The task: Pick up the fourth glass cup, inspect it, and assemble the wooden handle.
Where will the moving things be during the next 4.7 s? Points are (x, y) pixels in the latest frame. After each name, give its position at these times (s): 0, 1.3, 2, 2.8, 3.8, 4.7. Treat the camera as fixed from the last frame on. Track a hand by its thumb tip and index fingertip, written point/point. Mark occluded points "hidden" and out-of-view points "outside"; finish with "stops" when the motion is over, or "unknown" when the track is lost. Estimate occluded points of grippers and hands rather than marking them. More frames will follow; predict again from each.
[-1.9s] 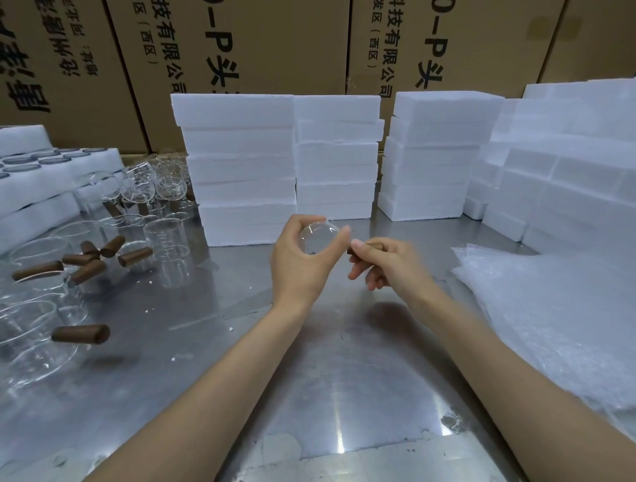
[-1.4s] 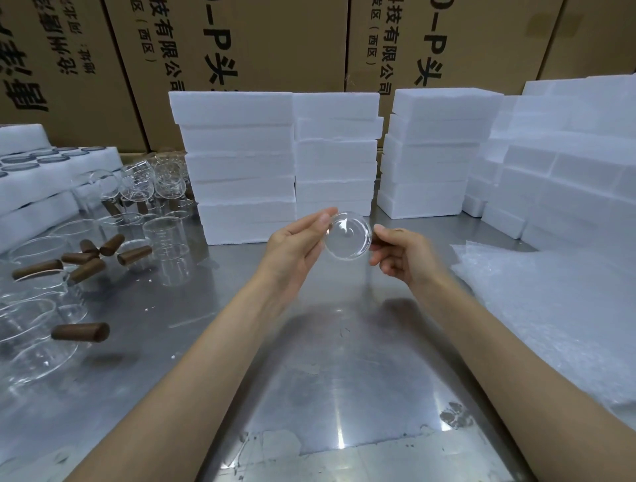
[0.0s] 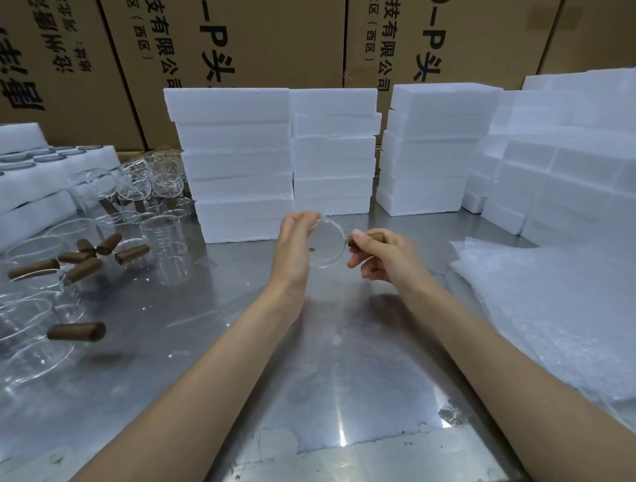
glass cup with wooden handle: (327, 241) (329, 244) (330, 229) (331, 229) (341, 230) (336, 224)
left hand: (316, 213)/(320, 215) (347, 258)/(343, 231) (358, 258)/(317, 195) (344, 242)/(324, 202) (332, 243)/(335, 200) (328, 244)/(319, 201)
right hand: (351, 228)/(351, 246) (360, 235)/(376, 264) (370, 219)/(360, 220) (330, 240)/(363, 213) (336, 236)/(342, 227) (342, 235)/(351, 220)

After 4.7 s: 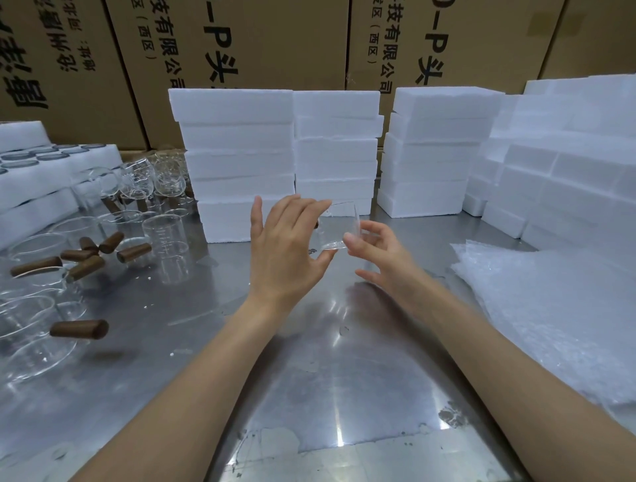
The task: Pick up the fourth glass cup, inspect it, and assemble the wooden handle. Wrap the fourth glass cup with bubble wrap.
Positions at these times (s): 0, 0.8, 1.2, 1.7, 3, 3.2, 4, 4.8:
glass cup with wooden handle: (338, 226) (336, 222) (330, 227) (338, 222) (338, 257) stops
bubble wrap sheet: (556, 309) (556, 309) (556, 309) (556, 309) (556, 309) (569, 314) (564, 312) (397, 284)
left hand: (330, 245)/(322, 203) (345, 239)/(325, 197) (337, 247)/(331, 192) (333, 214)/(329, 215) (343, 254)/(317, 223) (346, 258)/(322, 224) (348, 258)/(326, 220) (349, 241)/(363, 228)
right hand: (344, 236)/(353, 222) (353, 230)/(333, 239) (342, 236)/(337, 231) (350, 236)/(334, 236) (456, 250)/(469, 236) (464, 262)/(477, 247) (470, 256)/(481, 231) (347, 226)/(344, 199)

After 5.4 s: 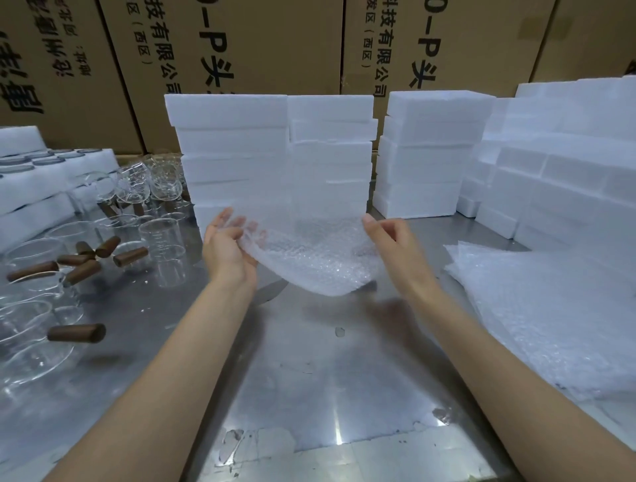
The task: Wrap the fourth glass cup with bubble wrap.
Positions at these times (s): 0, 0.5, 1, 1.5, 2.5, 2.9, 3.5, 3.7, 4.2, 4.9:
glass cup with wooden handle: (332, 258) (332, 258) (332, 258) (325, 265) (406, 198) (372, 216) (338, 264) (339, 254) (340, 250) (336, 235)
bubble wrap sheet: (308, 244) (328, 248) (340, 220) (316, 229) (351, 258) (363, 282) (341, 260) (339, 253) (333, 246) (344, 251)
left hand: (241, 237)/(233, 211) (316, 206)/(289, 185) (309, 230)/(319, 220) (281, 233)/(295, 224) (330, 234)/(329, 249) (343, 293)/(349, 279) (318, 231)/(312, 239) (331, 219)/(329, 224) (351, 213)/(358, 212) (285, 198)/(311, 212)
right hand: (366, 214)/(368, 229) (371, 209)/(386, 233) (414, 201)/(389, 232) (351, 240)/(353, 264) (426, 210)/(435, 217) (400, 209)/(413, 222) (367, 220)/(380, 248) (371, 212)/(379, 239) (348, 224)/(344, 247) (359, 250)/(354, 235)

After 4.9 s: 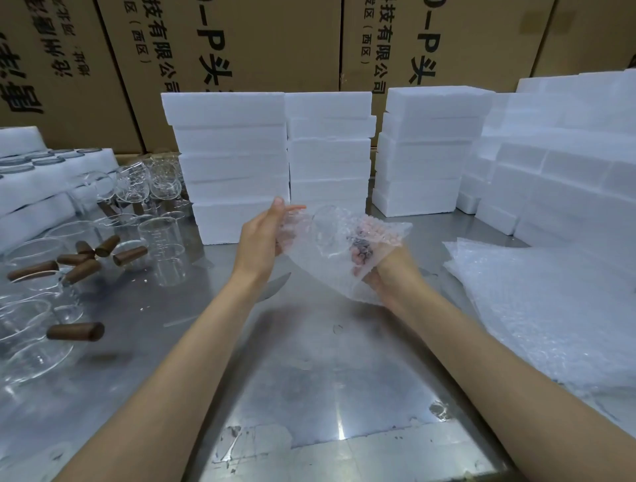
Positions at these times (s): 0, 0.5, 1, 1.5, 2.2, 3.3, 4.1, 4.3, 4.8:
glass cup with wooden handle: (334, 233) (328, 237) (330, 242) (322, 243) (324, 248) (329, 273) (329, 271) (329, 268) (337, 268)
bubble wrap sheet: (340, 248) (356, 246) (356, 254) (337, 243) (349, 221) (322, 253) (326, 262) (328, 262) (339, 266)
left hand: (282, 196)/(308, 210) (333, 252)/(331, 214) (346, 264)/(342, 224) (336, 257)/(326, 233) (343, 243)/(334, 238) (353, 271)/(357, 252) (352, 273)/(338, 245) (351, 278)/(316, 236) (363, 294)/(330, 262)
right hand: (357, 248)/(352, 232) (357, 222)/(335, 226) (340, 223)/(315, 227) (371, 219)/(359, 229) (386, 209)/(381, 211) (340, 246)/(331, 252) (334, 252)/(336, 262) (340, 248)/(343, 269) (353, 230)/(331, 262)

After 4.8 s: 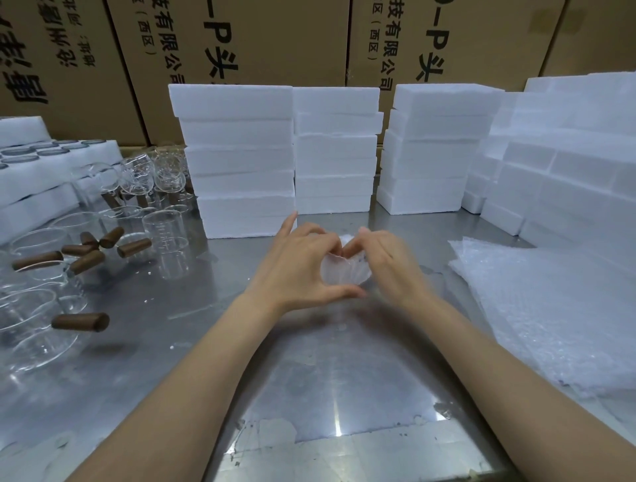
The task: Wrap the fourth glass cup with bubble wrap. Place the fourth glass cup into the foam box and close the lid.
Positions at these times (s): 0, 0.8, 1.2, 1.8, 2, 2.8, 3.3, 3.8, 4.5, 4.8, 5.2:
glass cup with wooden handle: (342, 264) (346, 264) (356, 264) (362, 273) stops
bubble wrap sheet: (344, 262) (349, 262) (358, 263) (369, 273) stops
white foam box lid: (336, 99) (336, 99) (336, 99) (336, 99) (336, 99) (338, 92) (351, 55) (370, 129) (356, 216) (355, 222) (353, 226)
white foam box base: (339, 123) (339, 123) (339, 123) (339, 123) (339, 123) (342, 116) (357, 83) (374, 159) (358, 245) (358, 250) (365, 255)
left hand: (368, 290)/(335, 259) (374, 292)/(337, 270) (382, 286)/(352, 264) (331, 143)/(307, 137) (337, 126)/(303, 119) (341, 112)/(298, 105) (362, 90)/(314, 78) (377, 180)/(322, 151) (330, 233)/(314, 245) (316, 237)/(304, 250) (305, 232)/(294, 257)
right hand: (360, 226)/(336, 258) (370, 227)/(363, 245) (374, 234)/(368, 250) (395, 151)/(391, 158) (388, 131)/(393, 126) (384, 123)/(376, 114) (407, 93)/(397, 84) (428, 175)/(421, 169) (416, 236)/(415, 242) (437, 243)/(428, 253) (436, 226)/(430, 241)

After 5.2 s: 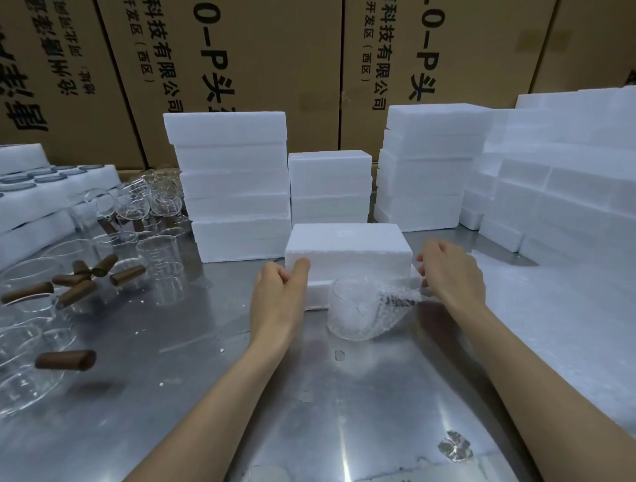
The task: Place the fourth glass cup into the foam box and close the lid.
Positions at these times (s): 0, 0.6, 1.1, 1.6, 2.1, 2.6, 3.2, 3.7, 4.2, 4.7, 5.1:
glass cup with wooden handle: (358, 309) (361, 303) (352, 283) (338, 244) (340, 262) (342, 265) hidden hidden hidden hidden hidden
bubble wrap sheet: (366, 309) (368, 303) (360, 283) (345, 242) (347, 259) (347, 264) hidden hidden hidden hidden hidden
white foam box lid: (349, 250) (345, 248) (383, 207) (395, 198) (384, 207) (363, 235) (361, 247) (362, 250) (360, 252) (362, 251) (369, 238)
white foam box base: (353, 289) (353, 289) (353, 289) (353, 289) (353, 289) (353, 289) (361, 292) (363, 293) (362, 293) (368, 291) (376, 271)
left hand: (301, 257)/(289, 283) (388, 312)/(365, 273) (385, 292)/(359, 250) (350, 244)/(333, 213) (351, 262)/(338, 236) (288, 244)/(298, 234) (310, 234)/(318, 239) (307, 239)/(318, 241) (306, 242)/(324, 247) (314, 241)/(312, 239) (325, 228)/(325, 235)
right hand: (434, 247)/(428, 262) (367, 248)/(379, 231) (411, 211)/(418, 219) (426, 207)/(422, 220) (412, 214)/(410, 225) (390, 231)/(395, 220) (401, 239)/(391, 225) (399, 240)/(390, 231) (393, 245)/(389, 220) (395, 243)/(394, 218) (400, 230)/(402, 218)

